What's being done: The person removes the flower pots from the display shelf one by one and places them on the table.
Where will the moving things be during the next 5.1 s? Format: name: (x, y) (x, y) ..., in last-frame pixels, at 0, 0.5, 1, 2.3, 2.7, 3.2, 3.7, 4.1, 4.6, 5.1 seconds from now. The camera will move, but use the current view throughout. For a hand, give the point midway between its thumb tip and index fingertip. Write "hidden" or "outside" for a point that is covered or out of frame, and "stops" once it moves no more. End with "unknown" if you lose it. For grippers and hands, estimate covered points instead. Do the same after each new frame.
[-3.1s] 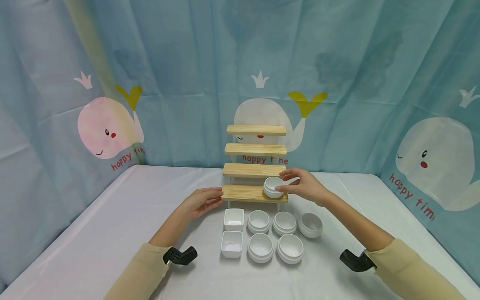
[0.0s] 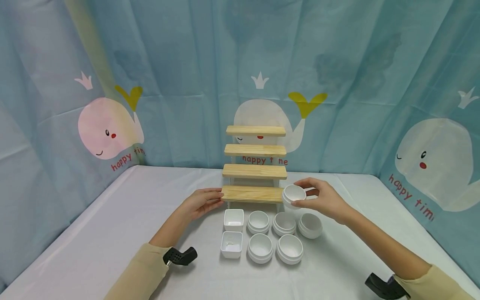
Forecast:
round white flower pot: (294, 197) (300, 203) (307, 211) (320, 233) (320, 241) (321, 245) (320, 249) stops
right hand: (289, 195) (296, 203) (302, 210) (317, 233) (318, 240) (318, 244) (318, 249) stops

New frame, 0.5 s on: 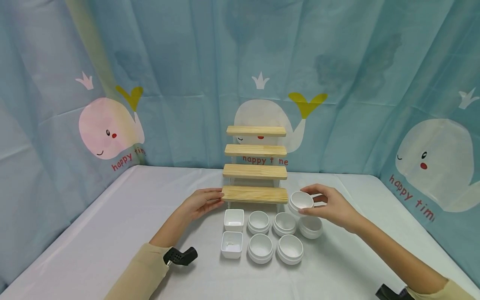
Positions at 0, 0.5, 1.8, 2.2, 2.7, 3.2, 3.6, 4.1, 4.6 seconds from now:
round white flower pot: (301, 203) (307, 211) (320, 233) (321, 241) (321, 246) (320, 249) stops
right hand: (296, 203) (303, 210) (317, 233) (318, 240) (318, 245) (319, 249) stops

